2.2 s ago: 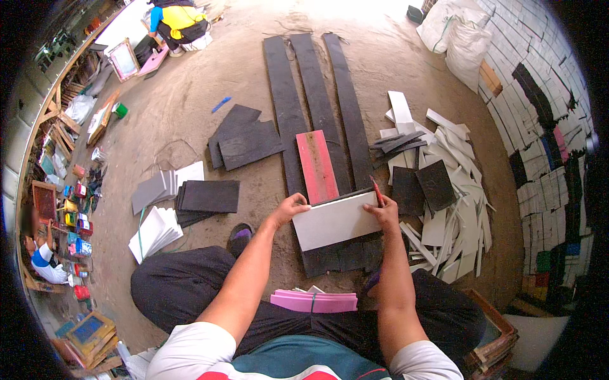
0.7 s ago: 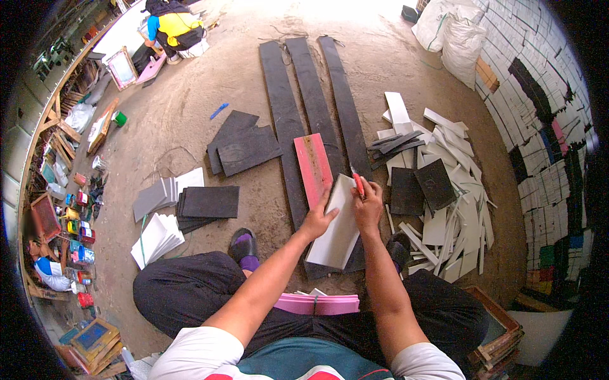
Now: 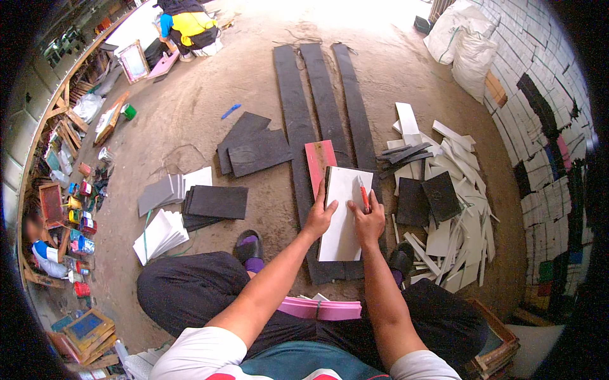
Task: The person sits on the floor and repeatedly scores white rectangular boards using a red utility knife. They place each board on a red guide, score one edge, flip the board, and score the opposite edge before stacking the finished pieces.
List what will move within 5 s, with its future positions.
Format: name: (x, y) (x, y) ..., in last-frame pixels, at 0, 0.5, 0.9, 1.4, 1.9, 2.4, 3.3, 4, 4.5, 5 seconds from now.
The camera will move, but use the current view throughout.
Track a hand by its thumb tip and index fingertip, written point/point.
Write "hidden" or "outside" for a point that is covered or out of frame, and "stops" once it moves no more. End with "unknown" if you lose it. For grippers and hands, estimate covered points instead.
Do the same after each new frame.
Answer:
white rectangular board: (344, 214) (344, 215) (335, 217) (322, 231) (322, 230) (323, 232) (321, 227) stops
red utility knife: (364, 197) (364, 198) (353, 199) (347, 220) (347, 219) (348, 226) (346, 220) (334, 253) stops
black rectangular sheet: (326, 182) (327, 183) (334, 196) (340, 209) (341, 208) (345, 214) (344, 210) (343, 220) stops
red guide board: (319, 171) (319, 171) (319, 171) (319, 171) (319, 171) (336, 161) (333, 170) stops
right hand: (350, 204)/(374, 192) (348, 204)/(373, 193) (342, 211)/(364, 195) (336, 231)/(351, 225) (336, 229)/(351, 224) (336, 234)/(351, 231) (335, 228)/(349, 226) (334, 264)/(340, 246) stops

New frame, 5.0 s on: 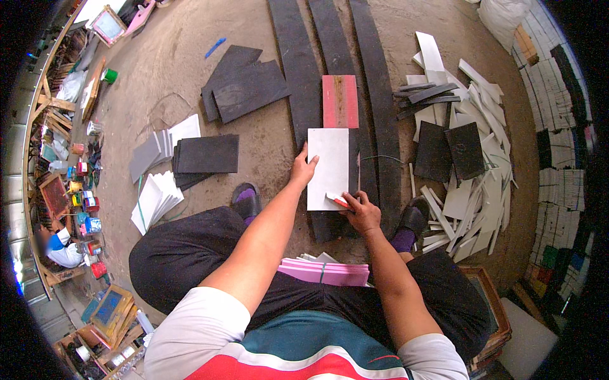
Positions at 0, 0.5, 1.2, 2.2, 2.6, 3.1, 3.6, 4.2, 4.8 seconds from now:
red utility knife: (340, 201) (343, 200) (350, 193) (352, 176) (360, 155) (350, 141) (347, 143) (350, 195) (353, 215)
left hand: (318, 157)/(306, 141) (317, 156)/(305, 140) (318, 158)/(305, 143) (329, 170)/(337, 144) (332, 178)/(336, 139) (330, 174)/(338, 137) (328, 165)/(336, 137) (331, 176)/(335, 135) (332, 175)/(336, 134)
right hand: (344, 213)/(346, 195) (342, 213)/(349, 192) (348, 205)/(358, 188) (346, 183)/(363, 179) (360, 166)/(365, 156) (350, 156)/(352, 134) (345, 157)/(350, 136) (350, 210)/(354, 189) (351, 236)/(356, 210)

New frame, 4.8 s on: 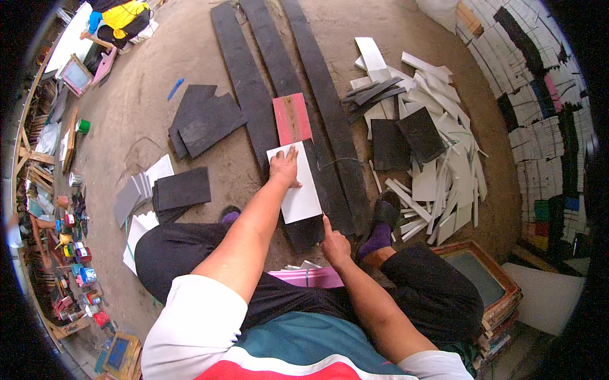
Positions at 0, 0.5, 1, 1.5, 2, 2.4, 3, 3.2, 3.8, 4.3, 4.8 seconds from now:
red utility knife: (325, 221) (314, 159) (307, 153) (306, 157) (316, 198) (323, 220) (319, 172) (310, 152) (304, 152) (314, 185) (323, 221)
left hand: (298, 190)/(294, 151) (298, 189)/(296, 153) (294, 175)/(297, 155) (294, 183)/(295, 154) (297, 190)/(294, 152) stops
right hand: (327, 241)/(327, 216) (318, 177)/(315, 155) (312, 166)/(309, 147) (308, 168)/(308, 154) (319, 209)/(319, 192) (326, 236)/(326, 215) (324, 193)/(320, 169) (315, 168)/(311, 147) (306, 163)/(306, 146) (316, 197)/(317, 181) (325, 239)/(326, 216)

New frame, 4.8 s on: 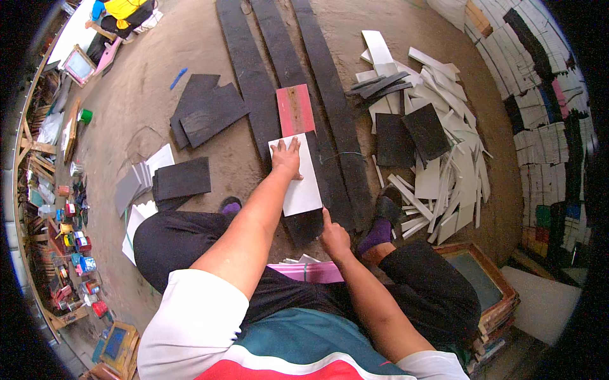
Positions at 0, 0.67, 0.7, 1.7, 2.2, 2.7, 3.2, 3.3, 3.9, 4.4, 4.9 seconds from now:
white rectangular board: (296, 175) (299, 177) (298, 177) (290, 150) stops
red utility knife: (324, 214) (339, 195) (338, 190) (325, 137) (308, 118) (305, 119) (311, 151) (313, 164) (318, 195) (318, 143) (305, 118)
black rectangular sheet: (317, 168) (319, 170) (318, 170) (304, 121) (285, 81) stops
left hand: (299, 181)/(297, 141) (302, 180)/(277, 141) (303, 180)/(274, 142) (295, 156)/(280, 120) stops
right hand: (325, 232)/(328, 208) (336, 208)/(340, 202) (335, 203)/(340, 198) (320, 144)/(326, 143) (312, 136)/(311, 115) (305, 133)/(306, 115) (312, 164)/(314, 148) (313, 178)/(316, 160) (321, 212)/(319, 189) (318, 164)/(320, 138) (305, 135)/(307, 114)

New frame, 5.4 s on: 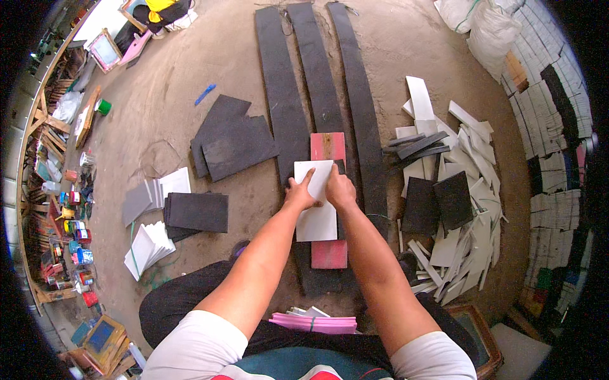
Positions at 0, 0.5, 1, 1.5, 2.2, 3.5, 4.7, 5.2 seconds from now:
white rectangular board: (315, 200) (315, 199) (313, 204) (313, 214) (272, 209) (279, 198) (323, 190) (357, 166)
red utility knife: (334, 170) (336, 209) (353, 233) (367, 218) (319, 212) (319, 212) (356, 214) (376, 208)
black rectangular sheet: (340, 165) (340, 165) hidden hidden hidden (212, 206) (199, 213) (199, 213)
black rectangular sheet: (239, 147) (239, 147) (239, 147) (239, 147) (239, 147) (239, 147) (240, 145) (289, 159)
narrow black offcut strip: hidden hidden (341, 197) (366, 192) hidden hidden hidden hidden
left hand: (320, 206)/(312, 167) (320, 205)/(313, 166) (318, 206)/(283, 172) (300, 208)/(294, 204) (244, 207)/(256, 206) (202, 219)/(205, 216) (236, 162)/(240, 166) (278, 183)/(275, 178)
right hand: (333, 179)/(337, 168) (336, 223)/(340, 206) (353, 243)/(360, 237) (355, 224)/(361, 233) (306, 225)/(313, 219) (307, 219)/(308, 222) (342, 218)/(343, 221) (357, 205)/(360, 206)

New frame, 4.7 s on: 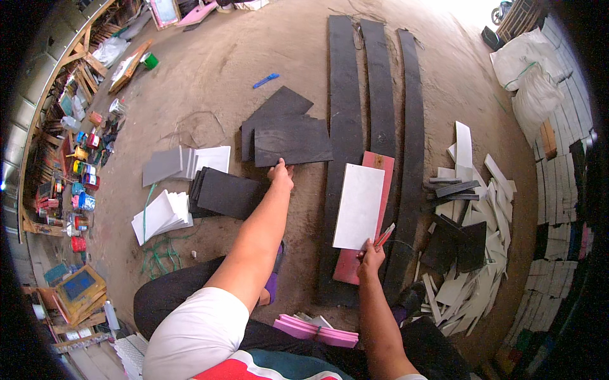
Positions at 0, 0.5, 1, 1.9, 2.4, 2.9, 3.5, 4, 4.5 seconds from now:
white rectangular board: (359, 207) (401, 193) (428, 217) (418, 202) (366, 210) (363, 216) (357, 221) (351, 223) (315, 225)
red utility knife: (383, 237) (406, 236) (408, 246) (427, 237) (387, 242) (382, 243) (374, 246) (367, 246) (367, 246)
black rectangular sheet: (292, 142) (348, 168) (376, 213) (355, 220) (340, 187) (341, 190) (387, 210) (381, 217) (341, 224)
left hand: (282, 157)/(284, 162) (328, 189)/(327, 184) (359, 240)/(360, 238) (332, 203)/(338, 199) (339, 199)/(351, 199) (338, 204)/(350, 203) (332, 206)/(345, 206) (345, 221)/(343, 213) (304, 221)/(306, 218)
right hand: (369, 238)/(370, 241) (391, 230)/(392, 231) (405, 236)/(397, 235) (409, 235)/(421, 226) (368, 249)/(387, 230) (363, 251)/(382, 231) (359, 253)/(377, 235) (355, 255)/(373, 240) (355, 256)/(375, 247)

